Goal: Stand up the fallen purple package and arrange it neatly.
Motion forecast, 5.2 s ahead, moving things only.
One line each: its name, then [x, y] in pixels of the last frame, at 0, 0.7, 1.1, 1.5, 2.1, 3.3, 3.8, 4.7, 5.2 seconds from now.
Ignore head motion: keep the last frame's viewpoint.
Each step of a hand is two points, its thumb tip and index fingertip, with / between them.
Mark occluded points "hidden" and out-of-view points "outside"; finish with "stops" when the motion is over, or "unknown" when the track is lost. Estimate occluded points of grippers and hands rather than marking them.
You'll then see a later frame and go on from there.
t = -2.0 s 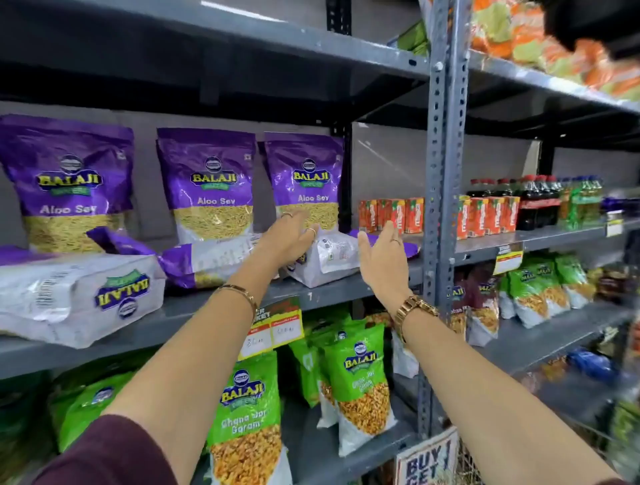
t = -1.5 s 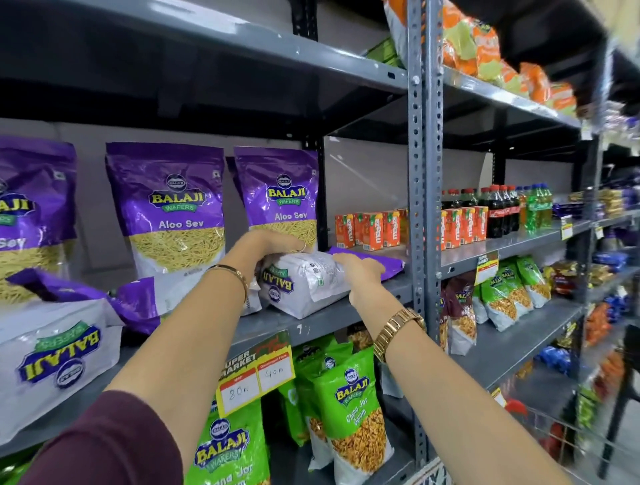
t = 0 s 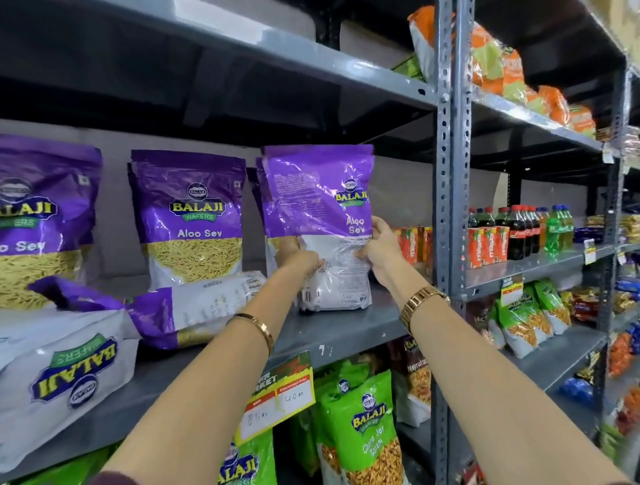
purple Aloo Sev package: [324, 230] [320, 228] [323, 224] [326, 225] [330, 229] [327, 230] [319, 228] [340, 228] [343, 226]
left hand: [314, 261]/[306, 253] [317, 261]/[304, 255] [345, 266]/[296, 251] [320, 253]/[292, 247] [314, 244]/[309, 251] [306, 280]/[297, 248] [289, 279]/[283, 284] [334, 297]/[297, 279] [339, 297]/[296, 280]
right hand: [355, 253]/[356, 221] [345, 256]/[343, 248] [357, 253]/[347, 256] [370, 249]/[353, 264] [349, 250]/[346, 256] [352, 250]/[348, 258] [343, 268]/[343, 261] [359, 279]/[356, 275] [365, 278]/[355, 271]

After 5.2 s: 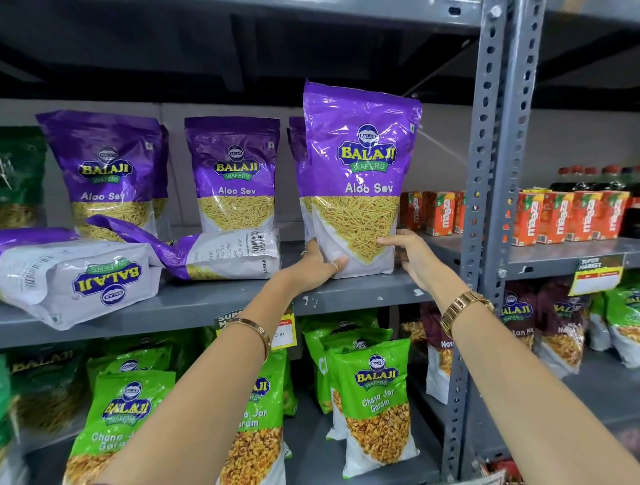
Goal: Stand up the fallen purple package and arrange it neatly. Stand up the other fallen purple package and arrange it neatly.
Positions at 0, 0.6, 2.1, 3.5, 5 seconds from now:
purple Aloo Sev package: [198, 255] [198, 255] [220, 255] [232, 195] [239, 191]
left hand: [345, 256]/[312, 237] [349, 258]/[318, 237] [139, 236]/[131, 233] [192, 127]/[189, 114] [198, 212]/[214, 220]
right hand: [373, 240]/[372, 233] [377, 237]/[383, 233] [239, 230]/[276, 251] [224, 256]/[261, 215] [254, 210]/[261, 212]

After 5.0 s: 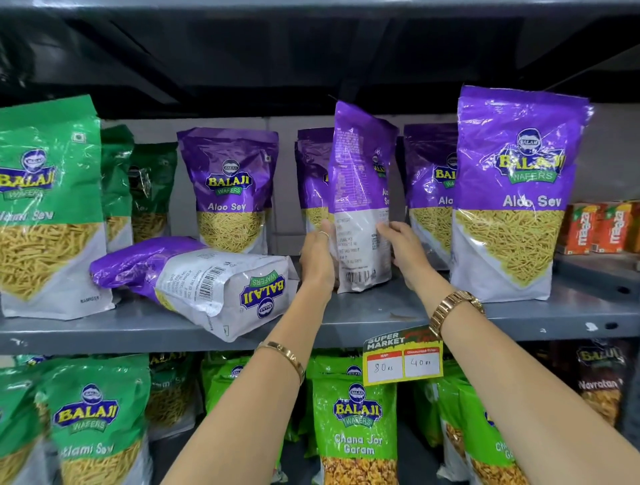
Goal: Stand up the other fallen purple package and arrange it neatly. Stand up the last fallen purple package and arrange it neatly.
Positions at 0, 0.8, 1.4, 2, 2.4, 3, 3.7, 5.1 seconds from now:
purple Aloo Sev package: [360, 202] [365, 199] [356, 201] [350, 203] [352, 204] [351, 204] [351, 203] [345, 203]
left hand: [327, 224]/[339, 233] [362, 240]/[326, 237] [329, 219]/[336, 229] [326, 241]/[309, 241] [341, 255]/[304, 250] [339, 262]/[303, 251] [343, 254]/[294, 233] [189, 250]/[120, 288]
right hand: [377, 223]/[379, 224] [384, 211]/[373, 225] [378, 220]/[370, 220] [386, 244]/[381, 230] [387, 255]/[389, 243] [392, 258]/[390, 243] [392, 254]/[396, 235] [242, 244]/[268, 246]

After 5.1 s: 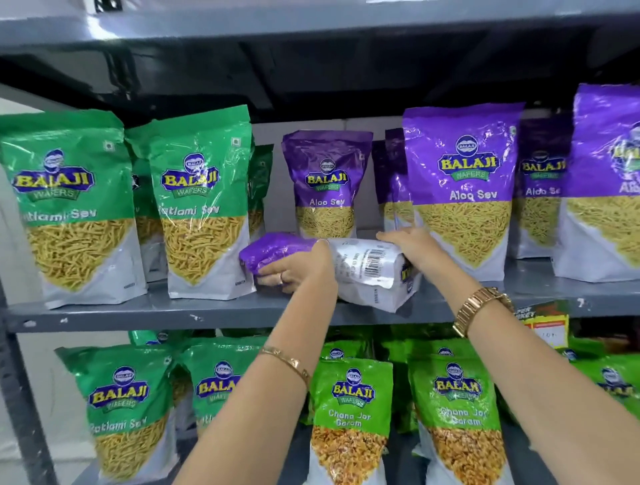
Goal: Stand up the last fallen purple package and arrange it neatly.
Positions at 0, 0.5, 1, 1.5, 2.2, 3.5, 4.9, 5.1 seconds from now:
purple Aloo Sev package: [335, 268] [335, 266] [337, 227] [336, 201] [328, 203] [333, 203] [328, 200] [327, 202]
left hand: [322, 239]/[260, 274] [346, 235]/[294, 265] [355, 220]/[294, 191] [337, 226]/[308, 176] [343, 254]/[331, 243] [314, 219]/[327, 229] [320, 259]/[289, 253] [318, 263]/[285, 255]
right hand: [374, 233]/[386, 235] [366, 235]/[398, 221] [376, 226]/[381, 228] [338, 247]/[355, 234] [353, 231]/[360, 227] [325, 256]/[345, 228] [345, 255]/[364, 235] [345, 262]/[365, 242]

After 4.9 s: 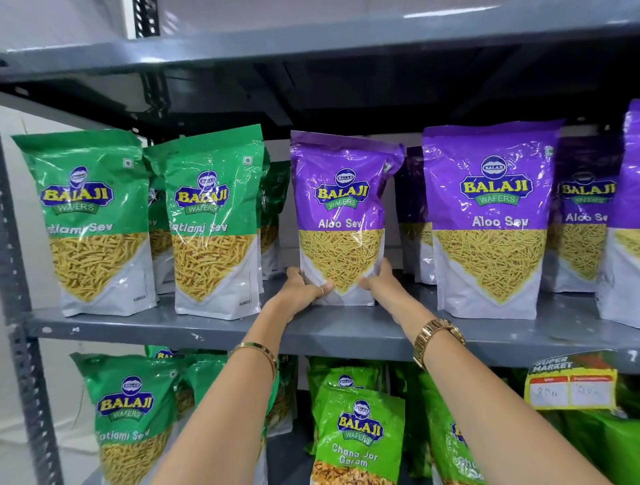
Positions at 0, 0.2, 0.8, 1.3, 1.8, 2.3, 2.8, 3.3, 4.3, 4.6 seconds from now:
purple Aloo Sev package: [490, 221] [490, 221] [490, 221] [490, 221] [490, 221] [490, 221] [490, 221] [490, 221] [477, 220] [490, 220]
left hand: [331, 281]/[301, 271] [328, 285]/[297, 274] [341, 297]/[299, 265] [345, 300]/[308, 265] [348, 298]/[312, 261] [349, 301]/[311, 265] [347, 299]/[307, 267] [418, 279]/[393, 231] [486, 288]/[433, 266] [485, 271]/[430, 240]
right hand: [357, 278]/[380, 257] [357, 286]/[381, 265] [377, 233]/[374, 243] [390, 177]/[386, 176] [408, 145]/[405, 145] [389, 190]/[397, 190] [386, 231]/[382, 245] [509, 240]/[527, 233] [526, 262]/[516, 260] [563, 255]/[560, 249]

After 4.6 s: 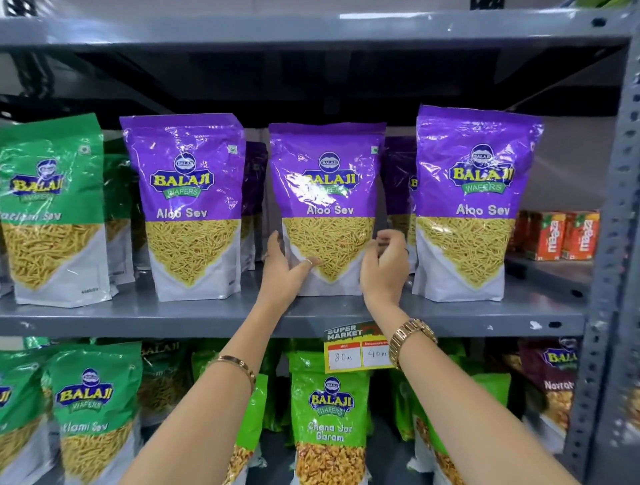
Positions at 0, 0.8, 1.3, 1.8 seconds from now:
purple Aloo Sev package: [470, 206] [467, 206] [454, 207] [457, 207]
left hand: [316, 255]/[278, 228] [425, 273]/[400, 237] [428, 282]/[406, 258] [434, 288]/[408, 260]
right hand: [376, 239]/[377, 234] [497, 239]/[522, 224] [478, 238]/[494, 227] [482, 242]/[496, 224]

